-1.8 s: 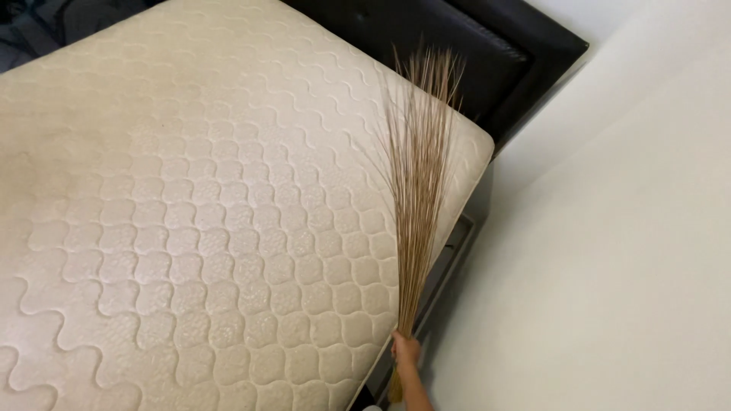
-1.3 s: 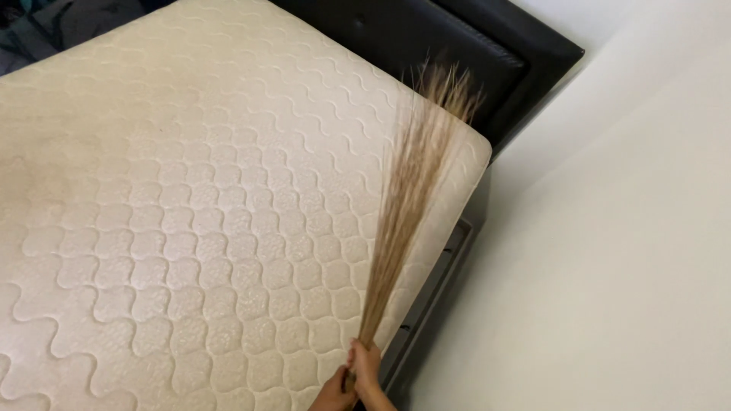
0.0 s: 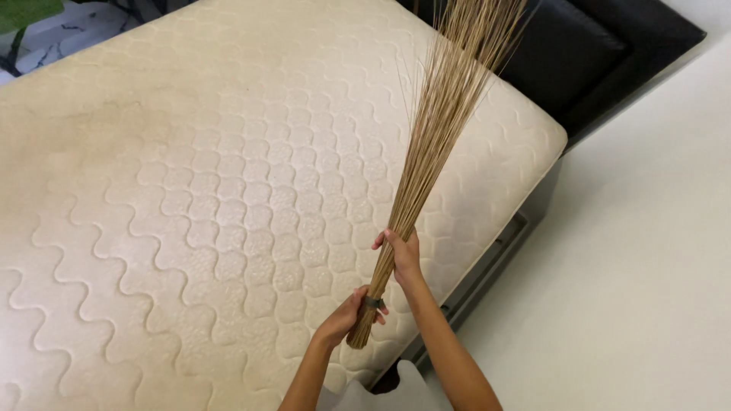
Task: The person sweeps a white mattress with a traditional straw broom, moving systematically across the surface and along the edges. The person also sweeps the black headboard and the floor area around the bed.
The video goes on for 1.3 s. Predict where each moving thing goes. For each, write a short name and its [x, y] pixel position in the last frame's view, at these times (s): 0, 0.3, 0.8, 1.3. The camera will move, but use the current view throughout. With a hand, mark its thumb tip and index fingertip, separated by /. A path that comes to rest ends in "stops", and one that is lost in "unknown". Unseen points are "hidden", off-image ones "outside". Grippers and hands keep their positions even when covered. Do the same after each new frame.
straw broom: [423, 166] [358, 171] [403, 320] [320, 280]
left hand: [362, 290]/[382, 294] [354, 290]/[350, 287] [323, 386]/[324, 366] [296, 374]/[291, 363]
right hand: [387, 232]/[389, 228] [381, 257]/[371, 259] [412, 394]/[415, 399] [402, 368]/[404, 371]

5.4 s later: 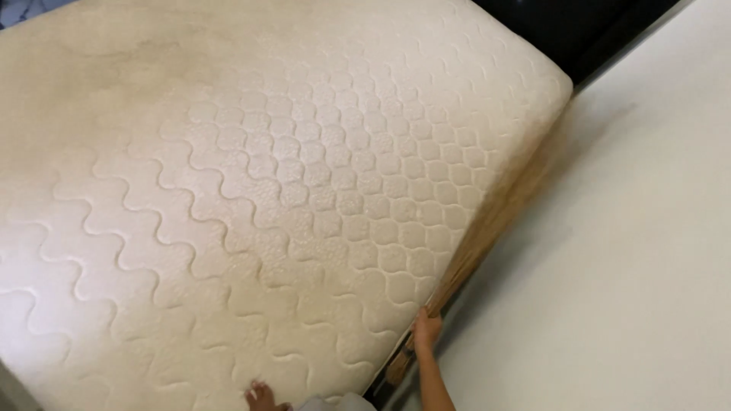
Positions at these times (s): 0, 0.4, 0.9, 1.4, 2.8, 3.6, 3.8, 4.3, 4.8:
straw broom: [485, 234] [333, 277] [341, 309] [364, 273] outside outside [148, 373] outside [148, 296]
left hand: outside/[271, 376] outside/[254, 402] outside outside outside outside outside outside outside
right hand: [419, 308]/[419, 319] [351, 370]/[355, 372] [331, 379]/[332, 387] [326, 392]/[326, 397] outside outside outside outside outside

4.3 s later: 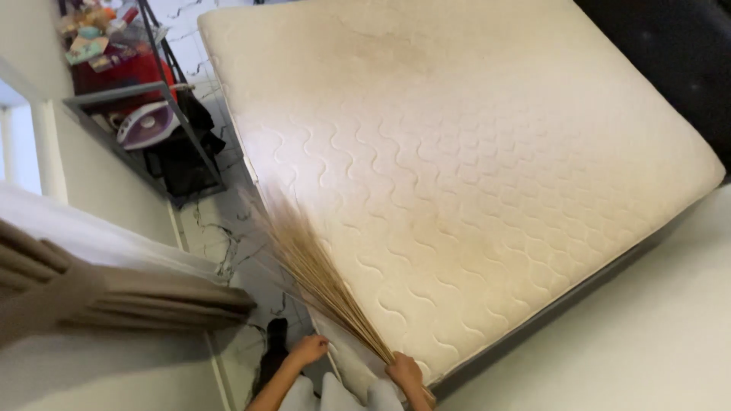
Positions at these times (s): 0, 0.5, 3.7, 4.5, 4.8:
straw broom: [331, 291] [400, 192] [463, 383] outside [416, 309]
left hand: [330, 349]/[329, 344] [306, 327]/[306, 325] [320, 286]/[328, 268] [321, 296]/[328, 290] [315, 288]/[323, 286]
right hand: [387, 367]/[391, 361] [375, 328]/[379, 331] [396, 400]/[389, 409] outside [275, 379]/[272, 388]

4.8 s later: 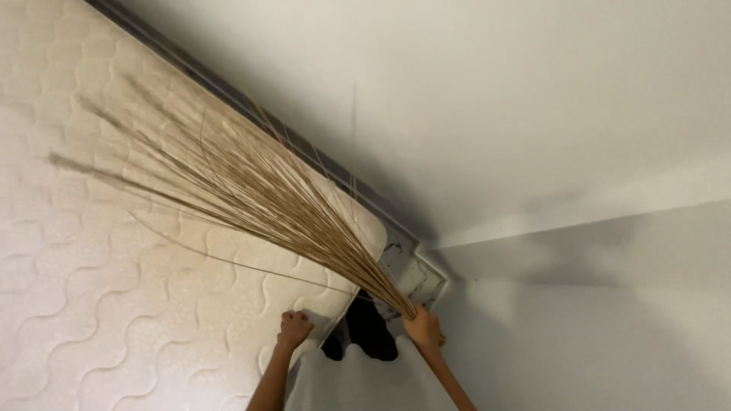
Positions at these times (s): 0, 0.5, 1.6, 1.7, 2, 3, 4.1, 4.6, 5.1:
straw broom: [286, 217] [364, 238] [270, 213] [242, 231] [281, 335] [245, 268] outside [176, 258] [89, 242]
left hand: [314, 322]/[306, 315] [363, 341]/[354, 325] [257, 351]/[244, 338] [250, 362]/[237, 347] outside/[211, 404] outside/[186, 400] outside outside outside
right hand: [404, 312]/[410, 309] [413, 356]/[418, 355] [381, 372]/[378, 372] [374, 374]/[372, 373] [303, 410]/[304, 409] outside outside outside [218, 359]/[222, 356]

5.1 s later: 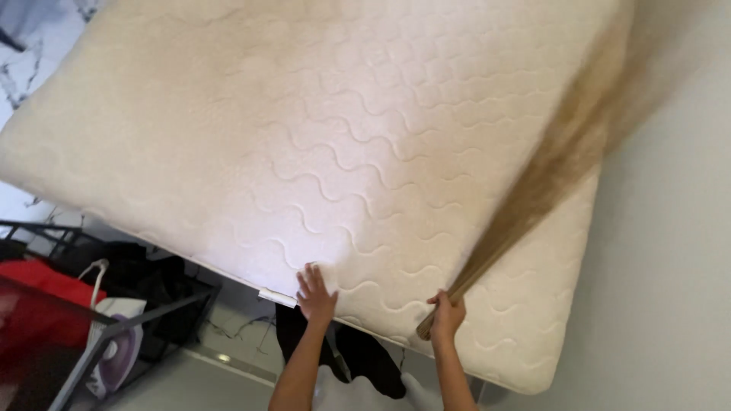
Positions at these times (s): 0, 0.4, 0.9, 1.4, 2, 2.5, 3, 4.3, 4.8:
straw broom: [543, 183] [344, 237] [415, 119] [254, 191] [207, 270] [254, 62] [132, 164] [281, 60] [113, 43]
left hand: [343, 291]/[319, 266] [328, 287]/[302, 272] [325, 283]/[296, 266] [327, 282]/[298, 266] [315, 298]/[307, 278] [217, 262]/[199, 244] [217, 265]/[208, 241] [110, 187]/[91, 187] unknown
right hand: [439, 290]/[440, 292] [397, 333]/[402, 325] [363, 261]/[366, 263] [349, 285]/[353, 279] [314, 294]/[316, 285] [234, 231]/[239, 228] [239, 235]/[242, 227] [228, 162]/[237, 160] [186, 151]/[193, 143]

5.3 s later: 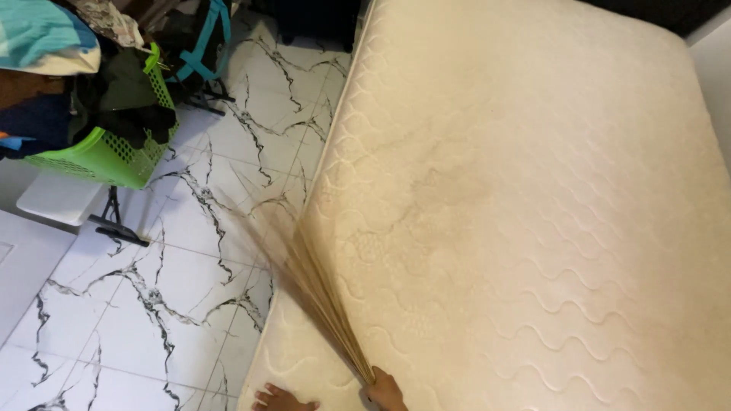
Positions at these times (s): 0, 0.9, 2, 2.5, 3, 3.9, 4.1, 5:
straw broom: [320, 308] [289, 297] [443, 289] outside outside outside outside outside
right hand: [366, 387]/[370, 379] [343, 392]/[345, 384] [352, 408]/[362, 410] outside outside outside outside outside

